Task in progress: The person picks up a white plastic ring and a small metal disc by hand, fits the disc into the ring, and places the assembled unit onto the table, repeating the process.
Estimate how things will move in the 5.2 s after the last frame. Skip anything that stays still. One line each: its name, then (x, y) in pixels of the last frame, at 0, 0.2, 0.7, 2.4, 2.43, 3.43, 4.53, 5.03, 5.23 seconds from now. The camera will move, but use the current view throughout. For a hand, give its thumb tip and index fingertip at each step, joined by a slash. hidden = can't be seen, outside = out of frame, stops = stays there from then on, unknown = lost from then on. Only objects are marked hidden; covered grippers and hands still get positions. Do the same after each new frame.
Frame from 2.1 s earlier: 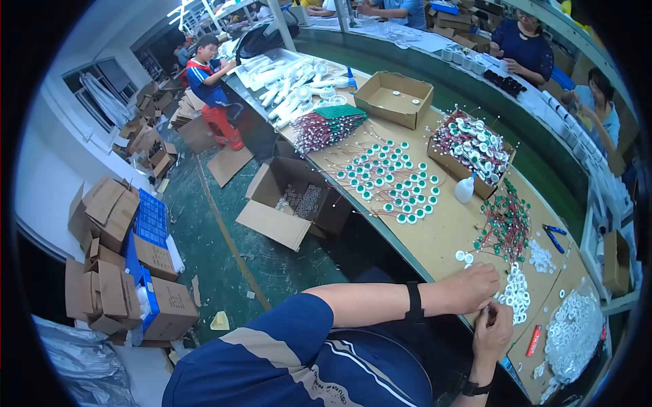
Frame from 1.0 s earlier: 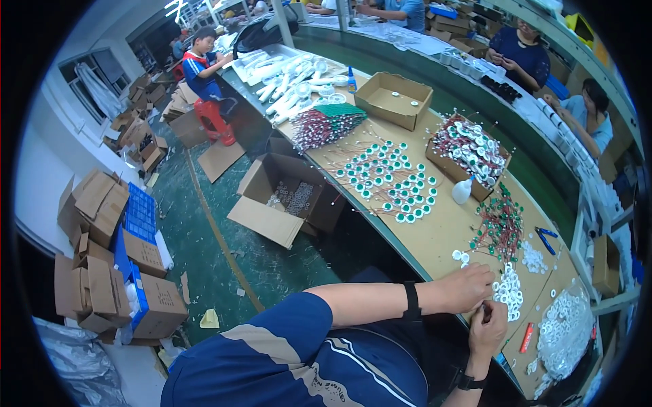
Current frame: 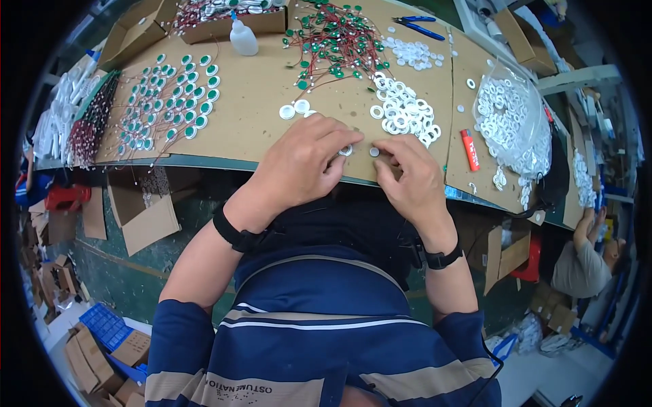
white plastic ring: (346, 151) (345, 151) (347, 150) (345, 149) (346, 147) (306, 119) hidden hidden hidden
small metal disc: (374, 152) (373, 152) (354, 147) (345, 149) (346, 147) (306, 119) hidden hidden hidden
left hand: (336, 158)/(358, 138) (333, 156)/(358, 135) (337, 152)/(362, 123) (340, 154)/(360, 129) (340, 154)/(358, 131) (367, 131)/(378, 108) (340, 145)/(348, 130) (337, 147)/(351, 132) (337, 145)/(357, 120)
right hand: (381, 160)/(379, 145) (380, 161)/(376, 144) (361, 149)/(356, 135) (375, 144)/(368, 132) (383, 137)/(377, 125) (421, 82)/(422, 82) (384, 162)/(380, 144) (383, 161)/(380, 146) (373, 152)/(371, 139)

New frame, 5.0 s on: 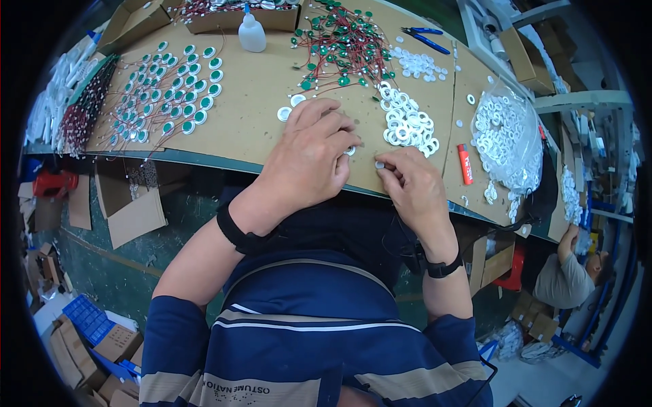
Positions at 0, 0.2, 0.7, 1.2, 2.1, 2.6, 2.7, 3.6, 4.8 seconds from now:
small metal disc: (380, 165) (369, 156) (353, 150) hidden hidden hidden hidden hidden hidden
left hand: (338, 154)/(354, 140) (338, 152)/(361, 129) (336, 152)/(365, 125) (338, 152)/(364, 124) (340, 150)/(357, 130) (339, 151)/(356, 133) (338, 151)/(356, 133) (328, 146)/(347, 133) (296, 135)/(313, 123)
right hand: (382, 171)/(379, 156) (373, 161)/(372, 148) (356, 157)/(356, 142) (356, 155)/(355, 141) (352, 155)/(350, 147) (352, 157)/(350, 152) (352, 157)/(350, 153) (343, 153)/(345, 146) (322, 149)/(321, 142)

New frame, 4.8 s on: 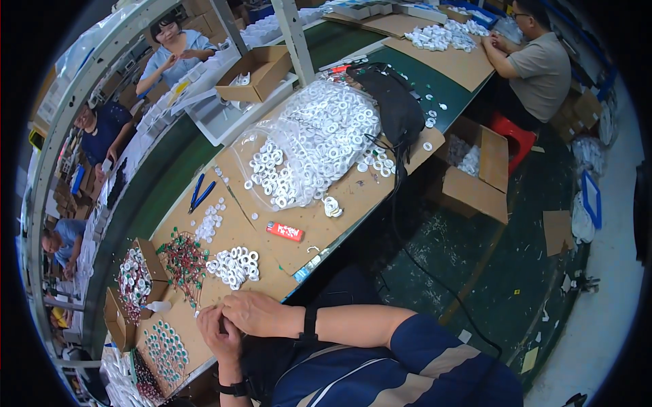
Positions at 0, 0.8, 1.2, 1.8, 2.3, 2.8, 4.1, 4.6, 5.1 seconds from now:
left hand: (224, 320)/(221, 309) (227, 324)/(225, 311) (225, 320)/(223, 306) (228, 318)/(223, 306) (253, 324)/(238, 309) (253, 325)/(220, 305) (266, 301)/(241, 277) (261, 299)/(239, 277) (245, 273)/(235, 260)
right hand: (232, 318)/(230, 314) (236, 321)/(234, 317) (233, 318)/(231, 313) (235, 320)/(235, 314) (243, 300)/(236, 298) (243, 298)/(235, 297) (228, 233)/(226, 231) (240, 230)/(236, 223) (268, 284)/(261, 283)

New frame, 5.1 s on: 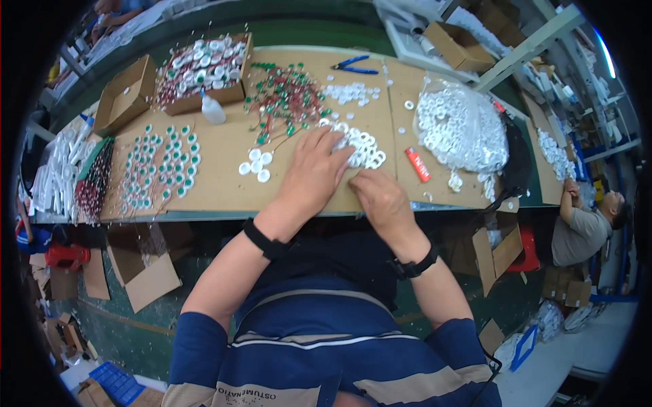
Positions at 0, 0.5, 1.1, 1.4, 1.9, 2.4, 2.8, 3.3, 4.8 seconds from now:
small metal disc: hidden hidden hidden hidden (332, 192) (333, 193) (333, 193) (328, 194) (310, 191)
left hand: (341, 164)/(348, 146) (336, 167)/(340, 160) (310, 198)/(314, 191) (305, 207)/(309, 202) (306, 202)/(311, 188) (303, 200)/(315, 176) (304, 200)/(315, 176) (304, 201)/(315, 175) (299, 195)/(313, 171)
right hand: (354, 190)/(352, 184) (356, 191)/(351, 183) (336, 202)/(332, 194) (332, 201)/(329, 194) (340, 198)/(337, 187) (338, 199)/(334, 186) (338, 200)/(337, 187) (333, 200)/(329, 189) (314, 195)/(314, 186)

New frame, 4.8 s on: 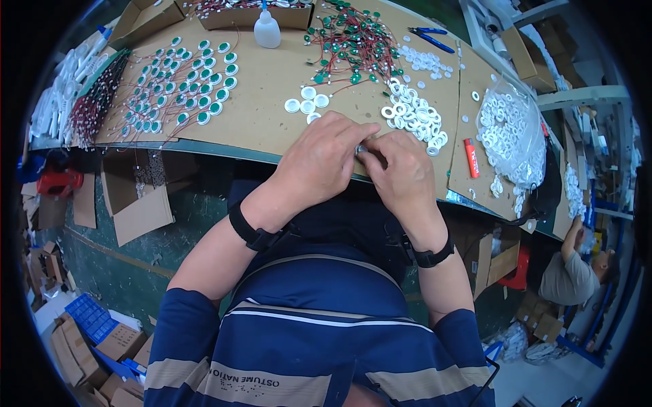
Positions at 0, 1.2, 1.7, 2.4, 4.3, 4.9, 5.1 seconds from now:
white plastic ring: (360, 150) (362, 149) (361, 150) (362, 151) (326, 105) stops
small metal disc: (362, 150) (362, 149) (361, 150) (362, 151) (326, 105) stops
left hand: (348, 150)/(373, 128) (354, 154)/(378, 127) (355, 155)/(379, 129) (354, 155)/(374, 133) (364, 163)/(374, 148) (364, 162)/(376, 143) (365, 164)/(377, 142)
right hand: (364, 154)/(368, 145) (369, 155)/(372, 145) (373, 155)/(374, 146) (375, 152)/(374, 142) (386, 167)/(389, 160) (408, 158)/(412, 146) (409, 159)/(412, 146)

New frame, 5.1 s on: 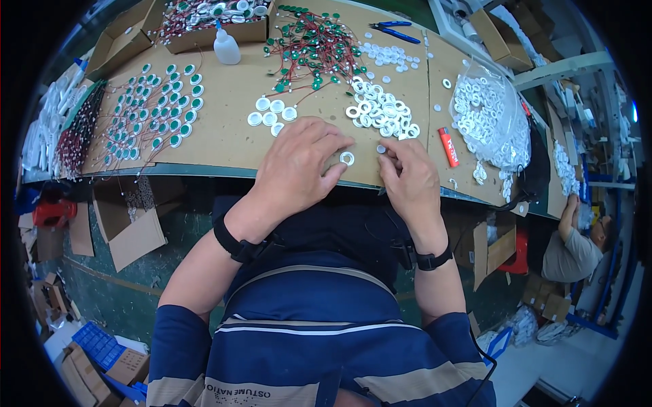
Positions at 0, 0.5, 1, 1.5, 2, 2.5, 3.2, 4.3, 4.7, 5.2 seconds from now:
small metal disc: (381, 149) (363, 155) hidden hidden hidden hidden hidden hidden hidden hidden
small metal disc: hidden hidden hidden hidden hidden hidden hidden (368, 156) (341, 146) hidden
left hand: (337, 167)/(346, 143) (337, 166)/(353, 137) (338, 166)/(359, 132) (338, 167)/(360, 132) (344, 163)/(354, 152) (313, 129)/(323, 114) (345, 128)/(352, 116) (324, 152)/(347, 128) stops
right hand: (383, 156)/(384, 143) (370, 160)/(367, 146) (355, 162)/(350, 151) (356, 162)/(347, 151) (382, 154)/(378, 143) (402, 89)/(398, 80) (387, 124)/(384, 113) (371, 161)/(368, 150) (346, 152)/(344, 140) (345, 154)/(339, 142)

